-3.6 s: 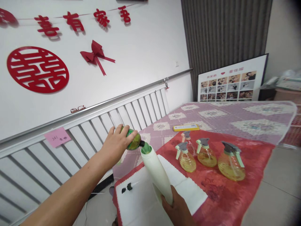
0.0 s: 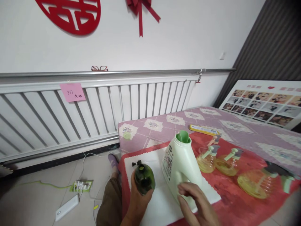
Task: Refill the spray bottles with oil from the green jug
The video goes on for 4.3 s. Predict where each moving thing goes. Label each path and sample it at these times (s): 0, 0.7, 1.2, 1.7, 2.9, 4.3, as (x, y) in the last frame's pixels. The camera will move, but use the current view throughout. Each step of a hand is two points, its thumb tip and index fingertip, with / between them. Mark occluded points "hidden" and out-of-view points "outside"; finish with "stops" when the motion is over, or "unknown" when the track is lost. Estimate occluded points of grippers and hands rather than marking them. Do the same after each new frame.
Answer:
black pump cap: (137, 163) (139, 162) (138, 162) (144, 144) (151, 162) (153, 168)
left hand: (150, 189)/(135, 168) (143, 185)/(129, 172) (143, 185)/(130, 172) (146, 187)/(132, 170) (150, 191)/(138, 169) (149, 191)/(139, 170)

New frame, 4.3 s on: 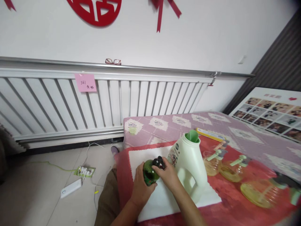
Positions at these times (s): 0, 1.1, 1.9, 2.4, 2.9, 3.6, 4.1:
right hand: (153, 165)/(155, 162) (155, 164)/(153, 159) (154, 165)/(154, 160) (155, 166)/(154, 154) (152, 164)/(157, 161) (152, 164)/(154, 158) (150, 164)/(155, 161)

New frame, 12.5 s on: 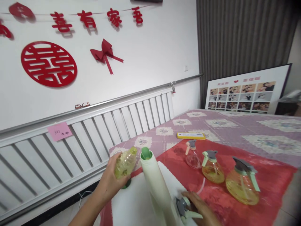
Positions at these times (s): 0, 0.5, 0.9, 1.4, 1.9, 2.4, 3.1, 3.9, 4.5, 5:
ribbed yellow spray bottle: (126, 163) (127, 156) (128, 154) (128, 153) (127, 151) stops
left hand: (127, 174)/(121, 154) (126, 164)/(125, 145) (124, 161)/(127, 143) (123, 160)/(127, 141) (122, 158)/(128, 140) (122, 156)/(128, 139) stops
right hand: (185, 204)/(180, 194) (190, 217)/(181, 193) (190, 217)/(181, 194) (187, 214)/(181, 195) (187, 213)/(181, 196) (184, 207)/(180, 195) stops

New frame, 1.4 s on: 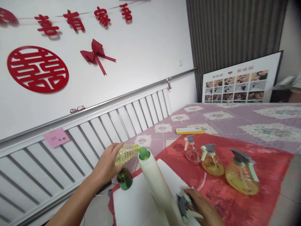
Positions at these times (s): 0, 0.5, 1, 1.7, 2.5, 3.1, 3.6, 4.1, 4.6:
left hand: (121, 162)/(124, 143) (120, 160)/(124, 141) (120, 159)/(125, 140) (119, 158)/(125, 140) stops
right hand: (191, 210)/(183, 192) (190, 209)/(183, 192) (187, 204)/(182, 192) stops

